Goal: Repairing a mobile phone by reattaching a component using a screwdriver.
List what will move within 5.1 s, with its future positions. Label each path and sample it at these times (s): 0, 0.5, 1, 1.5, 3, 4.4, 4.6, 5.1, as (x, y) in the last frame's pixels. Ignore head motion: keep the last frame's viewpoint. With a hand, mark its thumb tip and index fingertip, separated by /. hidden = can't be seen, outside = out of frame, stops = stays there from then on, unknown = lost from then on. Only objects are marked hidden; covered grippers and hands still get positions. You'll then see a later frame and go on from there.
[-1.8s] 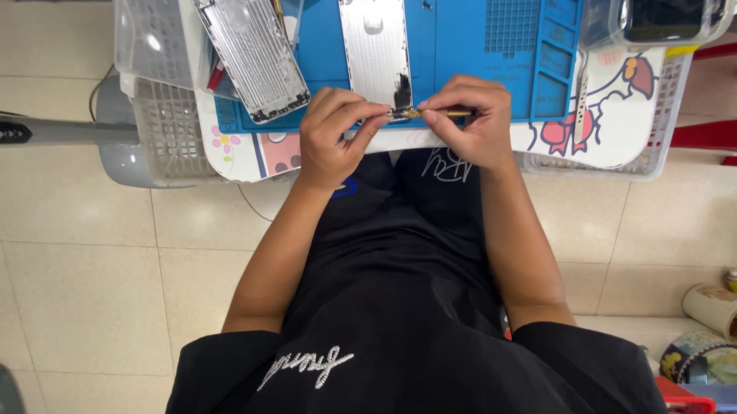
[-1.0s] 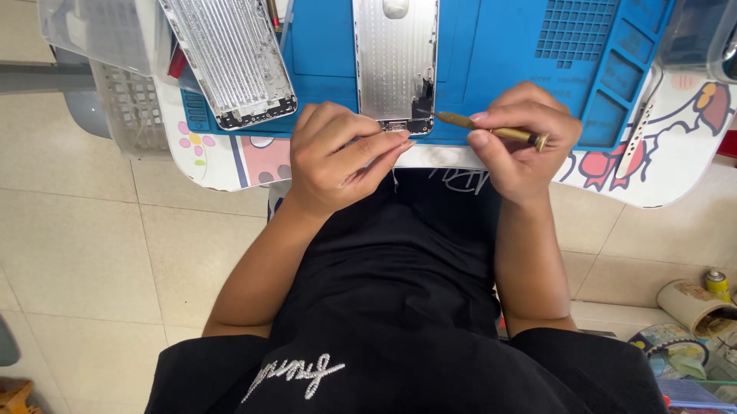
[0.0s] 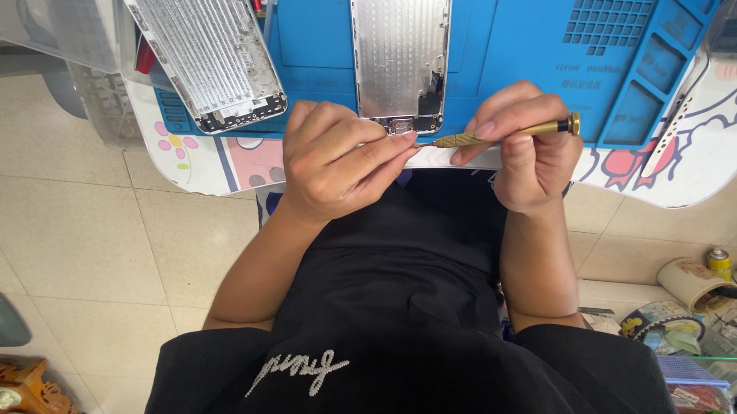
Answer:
gold precision screwdriver: (502, 133) (501, 131) (505, 130) (507, 127) (476, 128) (422, 142) (413, 141) (431, 144)
left hand: (416, 147)/(407, 140) (415, 147)/(407, 137) (415, 147)/(405, 143) (418, 164)/(403, 133) (380, 136)/(413, 103) (394, 137)/(411, 105) stops
right hand: (516, 135)/(492, 126) (516, 133)/(489, 124) (520, 132)/(494, 123) (524, 129)/(500, 118) (474, 142)/(468, 116) (429, 161)/(427, 151) (417, 157)/(447, 158) (431, 149)/(454, 143)

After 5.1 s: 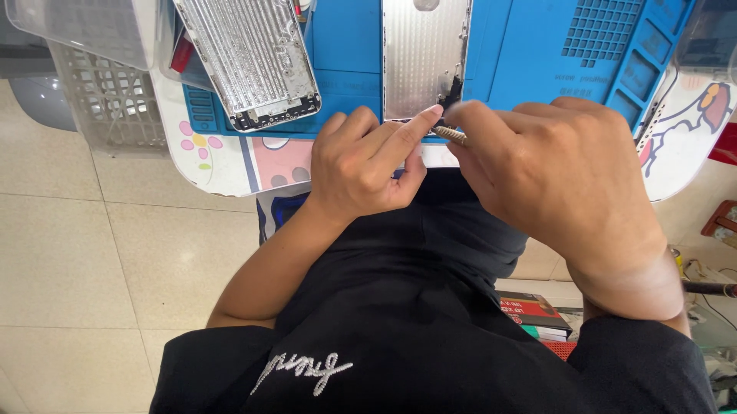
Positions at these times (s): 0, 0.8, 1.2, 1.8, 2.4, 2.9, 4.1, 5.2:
gold precision screwdriver: (456, 137) (443, 133) (507, 152) (558, 47) (554, 30) (559, 113) (522, 126) (515, 125)
left hand: (409, 137)/(436, 104) (411, 139)/(435, 106) (408, 136)/(436, 103) (414, 140)/(438, 112) (417, 144)/(431, 115) (442, 148)/(429, 117) (439, 150)/(431, 141) (435, 150)/(431, 140)
right hand: (455, 143)/(479, 136) (449, 139)/(474, 142) (490, 146)/(496, 135) (556, 62)/(562, 39) (539, 64)/(562, 13) (597, 111)/(558, 108) (550, 122)/(516, 114) (540, 125)/(508, 116)

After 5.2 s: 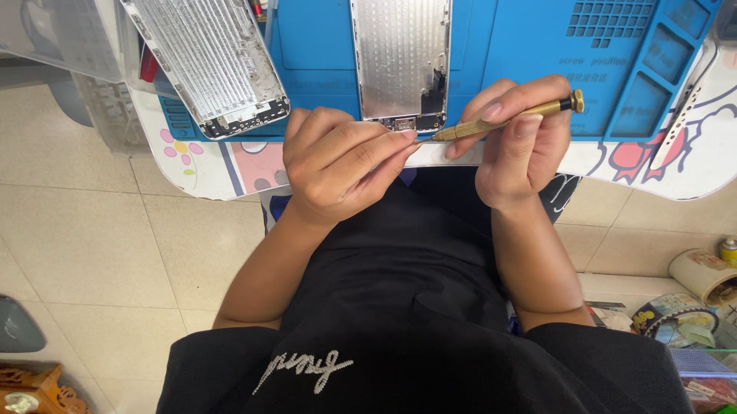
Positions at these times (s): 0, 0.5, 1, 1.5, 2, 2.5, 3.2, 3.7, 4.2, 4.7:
gold precision screwdriver: (503, 118) (504, 118) (506, 117) (469, 136) (460, 140) (439, 138) (407, 149) (416, 151) (426, 143) (404, 145)
left hand: (419, 145)/(411, 136) (421, 144)/(412, 137) (426, 159)/(406, 125) (374, 176)/(386, 114) (370, 176)/(387, 113) (370, 178)/(391, 116) (366, 187)/(381, 124) (366, 186)/(384, 126) (367, 188)/(383, 127) (366, 185)/(379, 124)
right hand: (530, 118)/(498, 107) (530, 117)/(499, 107) (534, 119)/(505, 108) (472, 152)/(463, 126) (456, 155)/(452, 130) (424, 135)/(430, 128) (395, 161)/(414, 148) (397, 153)/(435, 153) (409, 151)/(450, 146) (396, 151)/(428, 149)

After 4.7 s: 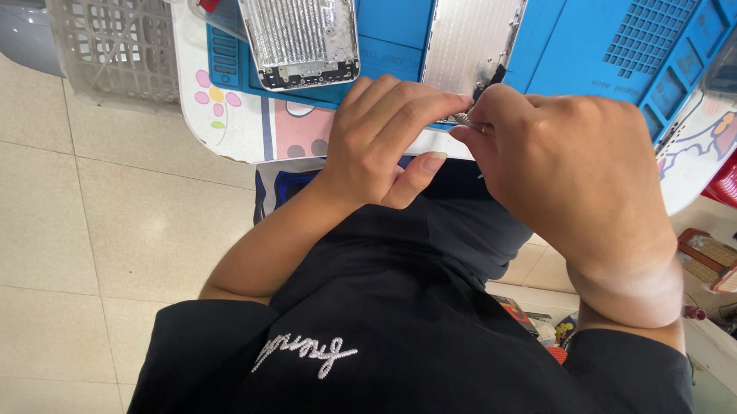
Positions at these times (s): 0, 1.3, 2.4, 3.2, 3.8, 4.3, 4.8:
gold precision screwdriver: (472, 124) (480, 121) (625, 62) (642, 82) (627, 80) (647, 69) (658, 68)
left hand: (441, 154)/(457, 98) (443, 154)/(455, 89) (434, 147)/(456, 100) (442, 157)/(448, 100) (451, 147)/(451, 94) (444, 153)/(442, 101) (438, 154)/(442, 104)
right hand: (463, 129)/(495, 130) (463, 137)/(487, 100) (597, 71)/(607, 64) (630, 61)/(626, 53) (618, 64)/(620, 30) (661, 83)/(705, 60) (668, 55)/(675, 20)

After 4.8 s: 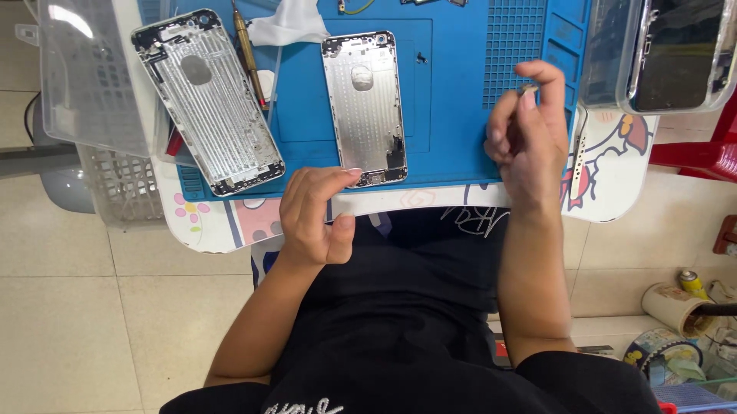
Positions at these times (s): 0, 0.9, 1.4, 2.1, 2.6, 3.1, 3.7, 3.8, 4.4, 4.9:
gold precision screwdriver: (522, 103) (463, 65) (400, 185) (386, 180) (428, 175) stops
small black phone component: (420, 58) (431, 51) hidden hidden (398, 168) stops
left hand: (353, 209)/(351, 172) (354, 206)/(349, 175) (349, 210)/(339, 174) (357, 209)/(351, 177) (372, 194)/(371, 175) (373, 191)/(374, 175) (375, 191)/(369, 179) (375, 191)/(369, 180) (375, 190)/(368, 180) (376, 189)/(360, 165)
right hand: (523, 94)/(519, 70) (443, 55)/(450, 58) (395, 182)/(389, 171) (381, 181)/(381, 168) (395, 175)/(404, 155) (412, 168)/(417, 159) (410, 171)/(413, 163) (409, 171)/(412, 163) (409, 169)/(412, 163) (415, 166)/(418, 161)

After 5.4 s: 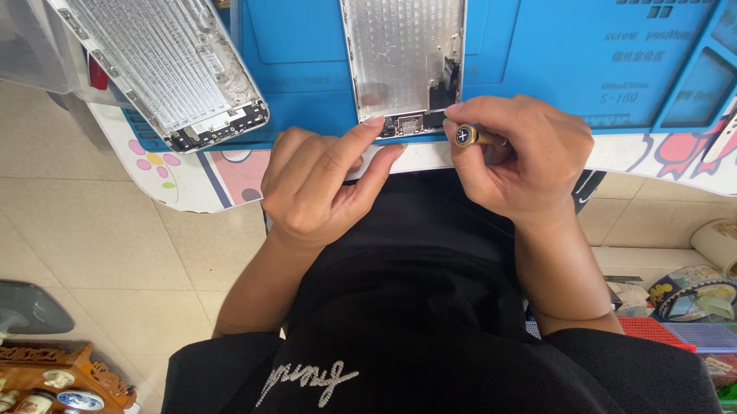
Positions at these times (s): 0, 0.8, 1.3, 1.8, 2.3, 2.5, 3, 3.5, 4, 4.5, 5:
gold precision screwdriver: (483, 137) (546, 31) (548, 10) (647, 133) (648, 9) outside outside outside outside outside outside
left hand: (398, 145)/(374, 118) (385, 157)/(373, 131) (384, 159)/(372, 133) (385, 158)/(373, 133) (382, 156)/(372, 133) (384, 156)/(369, 130) (384, 156)/(373, 131) stops
right hand: (460, 113)/(464, 109) (535, 24)/outside outside (661, 161)/(618, 82) (661, 52)/outside (644, 14)/outside (627, 1)/outside outside outside outside (630, 25)/outside

